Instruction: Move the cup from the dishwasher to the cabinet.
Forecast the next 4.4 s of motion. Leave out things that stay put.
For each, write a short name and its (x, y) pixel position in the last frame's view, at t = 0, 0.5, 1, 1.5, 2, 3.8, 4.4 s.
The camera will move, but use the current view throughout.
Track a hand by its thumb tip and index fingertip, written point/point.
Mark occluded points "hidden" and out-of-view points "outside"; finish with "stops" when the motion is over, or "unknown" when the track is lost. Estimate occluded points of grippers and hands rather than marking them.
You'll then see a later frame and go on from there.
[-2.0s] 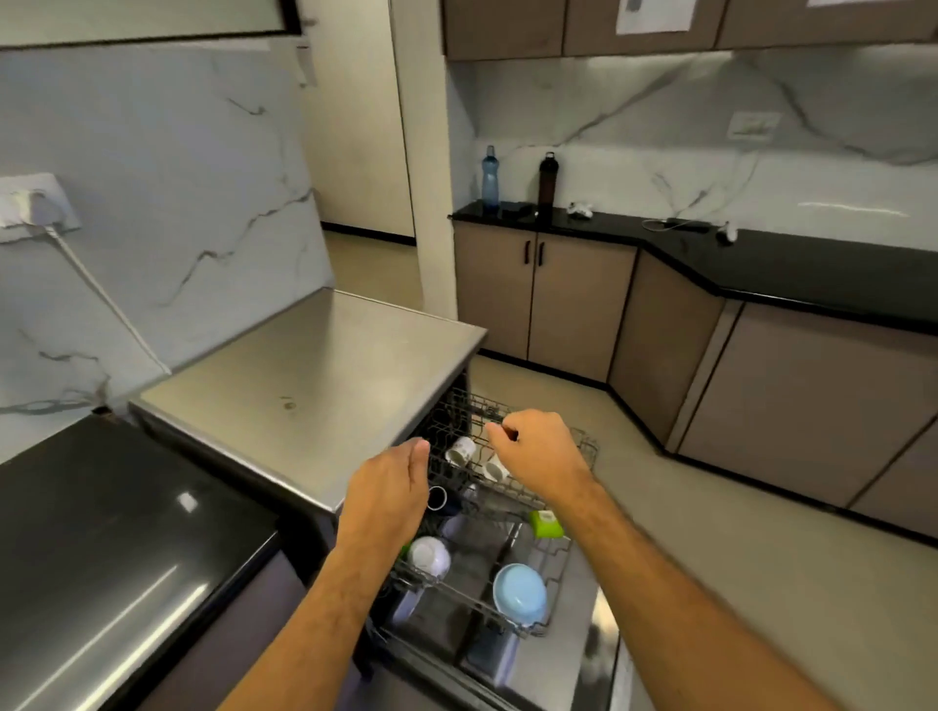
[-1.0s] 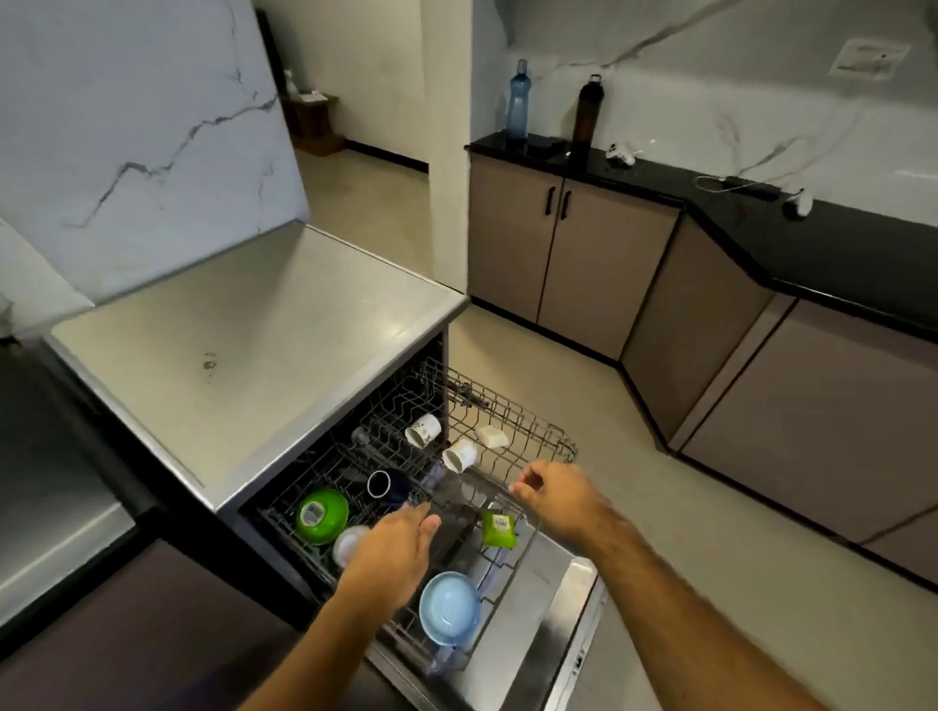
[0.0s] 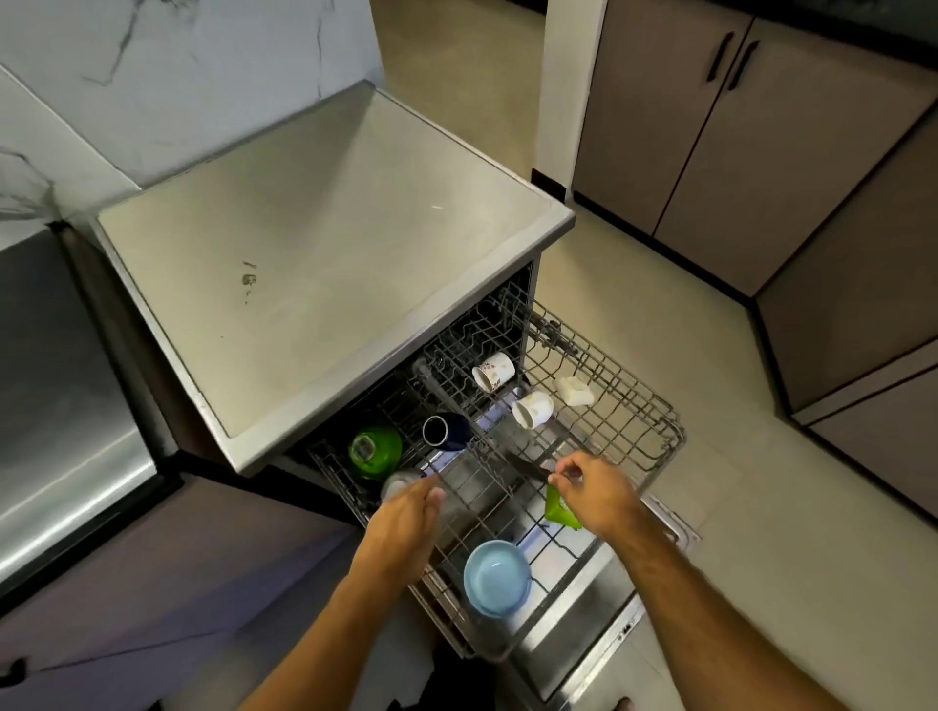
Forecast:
dark navy mug: (446, 431) (446, 431) (446, 431) (446, 431) (453, 426) (450, 439) (473, 510)
white cup with orange flower print: (532, 410) (532, 410) (532, 410) (532, 410) (532, 410) (541, 409) (572, 460)
left hand: (446, 483)/(449, 487) (461, 487)/(458, 479) (479, 474)/(476, 463) (468, 441)/(437, 402) (466, 443)/(448, 407) (478, 454)/(449, 422) (526, 533)/(476, 489)
right hand: (552, 475)/(557, 472) (547, 510)/(553, 482) (543, 514)/(554, 478) (541, 519)/(549, 489) (528, 513)/(538, 483) (527, 394)/(544, 400) (558, 466)/(582, 440)

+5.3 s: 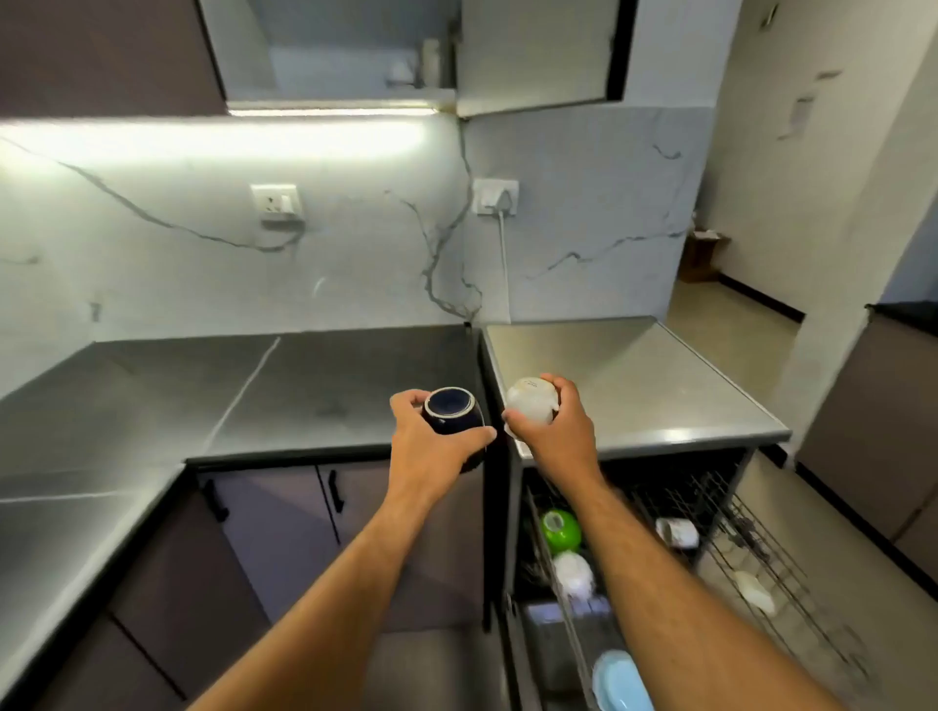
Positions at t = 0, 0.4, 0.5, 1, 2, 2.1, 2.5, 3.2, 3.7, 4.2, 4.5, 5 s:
dark navy mug: (454, 422) (294, 244) (274, 206) (291, 85) (336, 59) (342, 62) (341, 64) (340, 71) (345, 73) (358, 67) (370, 79) (369, 82)
white cup with orange flower print: (531, 405) (380, 239) (363, 197) (385, 75) (398, 62) (398, 65) (397, 71) stops
left hand: (485, 420)/(425, 388) (331, 239)/(268, 202) (313, 203)/(249, 167) (319, 74)/(271, 50) (354, 51)/(325, 37) (356, 51)/(329, 40) (356, 53)/(329, 42) (355, 58)/(329, 48) (362, 58)/(335, 56) (375, 61)/(357, 61) (385, 68)/(369, 74) (384, 74)/(363, 73)
right hand: (497, 405)/(531, 371) (352, 239)/(394, 203) (337, 203)/(380, 166) (362, 79)/(397, 52) (380, 62)/(409, 53) (380, 65)/(409, 57) (379, 75)/(408, 61) (378, 79)/(406, 49) (378, 88)/(393, 52) stops

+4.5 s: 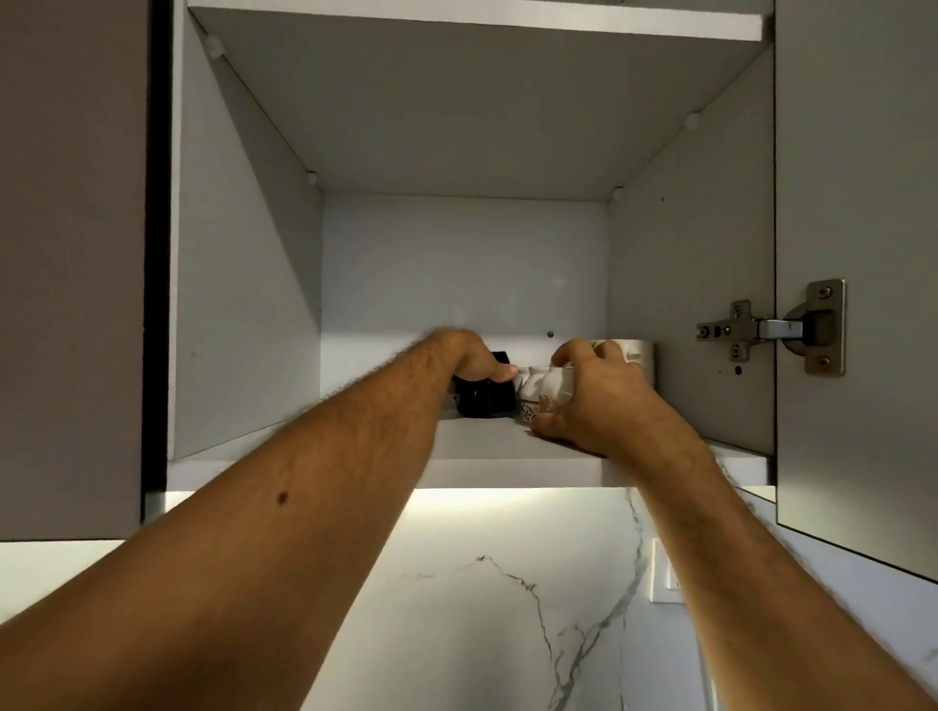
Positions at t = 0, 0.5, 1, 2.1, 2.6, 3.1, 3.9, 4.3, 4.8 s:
dark navy mug: (484, 386) (480, 389) (479, 387) hidden (508, 394) hidden hidden hidden hidden
white cup with orange flower print: (557, 396) (559, 397) (561, 397) (563, 398) (555, 396) (594, 413) hidden hidden hidden
left hand: (520, 374)/(480, 376) (513, 380)/(470, 374) (496, 391)/(461, 374) (504, 382)/(489, 358) (506, 350)/(495, 344) (524, 421)/(522, 418) unknown
right hand: (527, 425)/(555, 357) (528, 426)/(555, 358) (532, 426)/(556, 359) (523, 400)/(573, 346) (516, 403)/(569, 329) (586, 470)/(599, 395) unknown

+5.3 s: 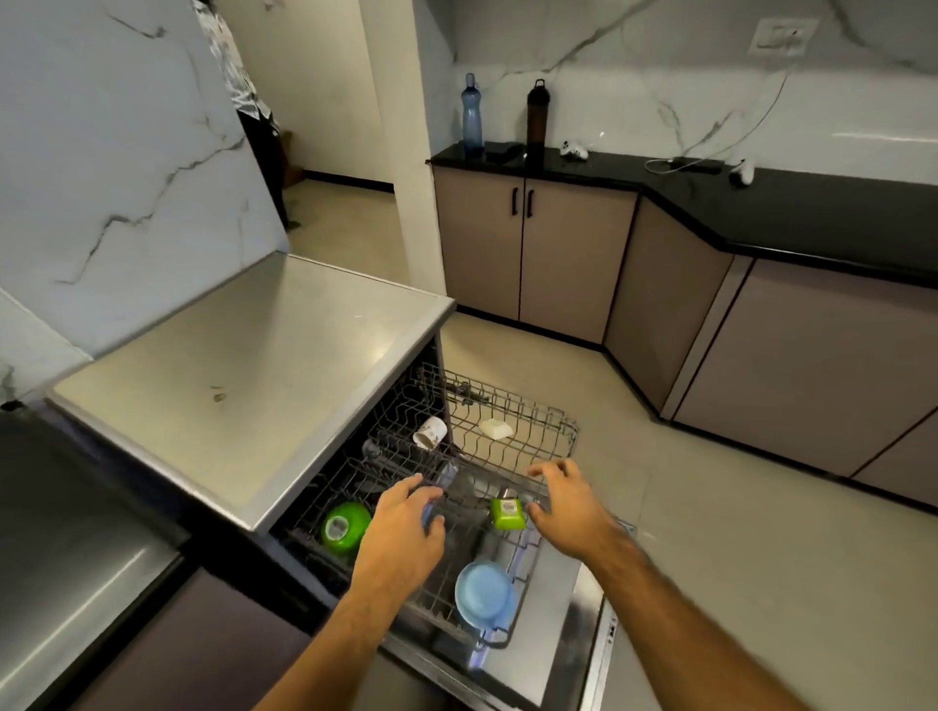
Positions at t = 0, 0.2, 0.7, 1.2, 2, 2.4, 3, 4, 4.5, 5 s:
white cup with dark patterned band: (429, 432) (429, 432) (429, 432) (429, 432) (429, 423) (431, 497) (434, 543) (415, 574) (192, 692) hidden
light blue bowl: (485, 594) (485, 594) (485, 594) (485, 594) (485, 594) (485, 594) (480, 595) (470, 525) (285, 541) outside
left hand: (443, 507)/(440, 476) (458, 472)/(455, 446) (453, 468)/(449, 451) (458, 437)/(452, 422) (442, 434)/(414, 411) (454, 504)/(424, 489) (463, 546)/(426, 530) (459, 565)/(394, 565) (282, 631)/(149, 668) unknown
right hand: (527, 499)/(529, 463) (521, 469)/(527, 441) (504, 473)/(502, 454) (491, 493)/(489, 480) (498, 500)/(492, 487) (492, 515)/(485, 502) (499, 616)/(462, 575) (472, 559)/(455, 485) (267, 607)/(268, 480) outside

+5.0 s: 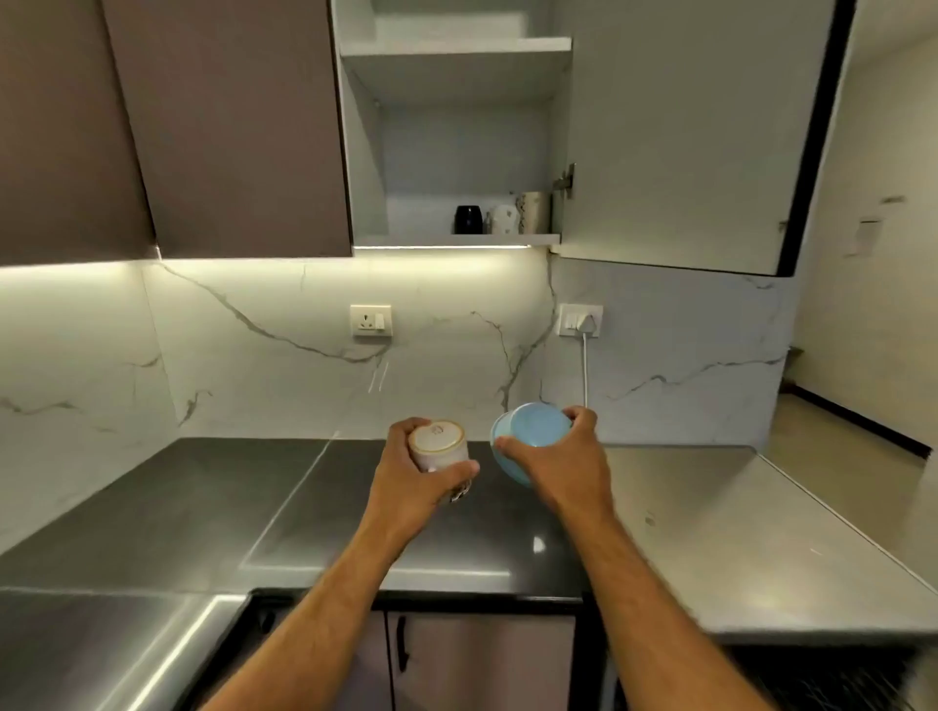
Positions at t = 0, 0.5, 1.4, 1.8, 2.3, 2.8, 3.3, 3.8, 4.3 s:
white cup with dark patterned band: (440, 453) (444, 283) (435, 201) (453, 201) (464, 219) (465, 219) (466, 219) (459, 213) (459, 213)
light blue bowl: (529, 438) (515, 269) (504, 188) (496, 177) (499, 180) (498, 182) (501, 183) (487, 177) (418, 187)
left hand: (476, 460)/(432, 416) (474, 285)/(440, 258) (454, 196)/(432, 193) (471, 198)/(459, 197) (477, 218)/(465, 219) (480, 222)/(470, 218) (482, 216)/(462, 212) (409, 218)/(390, 219) (409, 226)/(398, 224)
right hand: (496, 433)/(561, 400) (491, 270)/(542, 241) (485, 181)/(528, 173) (478, 172)/(522, 162) (486, 176)/(526, 161) (485, 177)/(527, 162) (486, 180)/(528, 166) (474, 180)/(513, 157) (404, 189)/(433, 173)

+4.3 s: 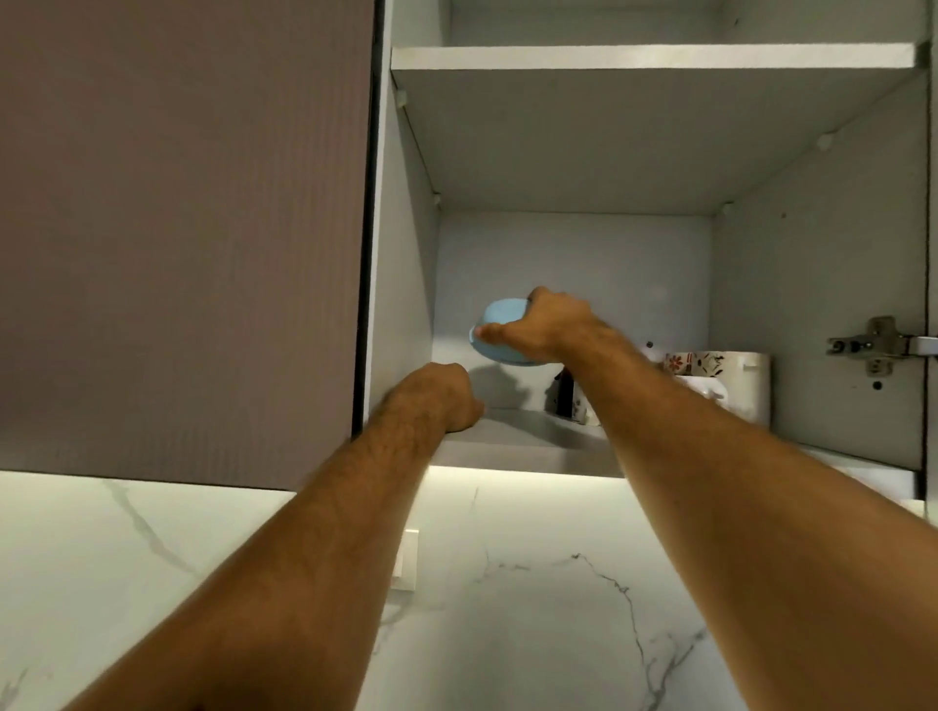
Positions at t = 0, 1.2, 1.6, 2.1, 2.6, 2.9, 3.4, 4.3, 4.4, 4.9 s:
light blue bowl: (509, 331) (479, 394) (471, 399) (471, 399) (471, 399) hidden hidden hidden hidden hidden
left hand: (479, 403)/(455, 395) (470, 406)/(451, 394) (477, 408)/(457, 394) (499, 393)/(477, 406) (792, 547)/(755, 597) outside unknown
right hand: (479, 333)/(530, 307) (479, 409)/(487, 394) (494, 376)/(499, 369) (523, 399)/(554, 420) (777, 545)/(791, 630) outside unknown

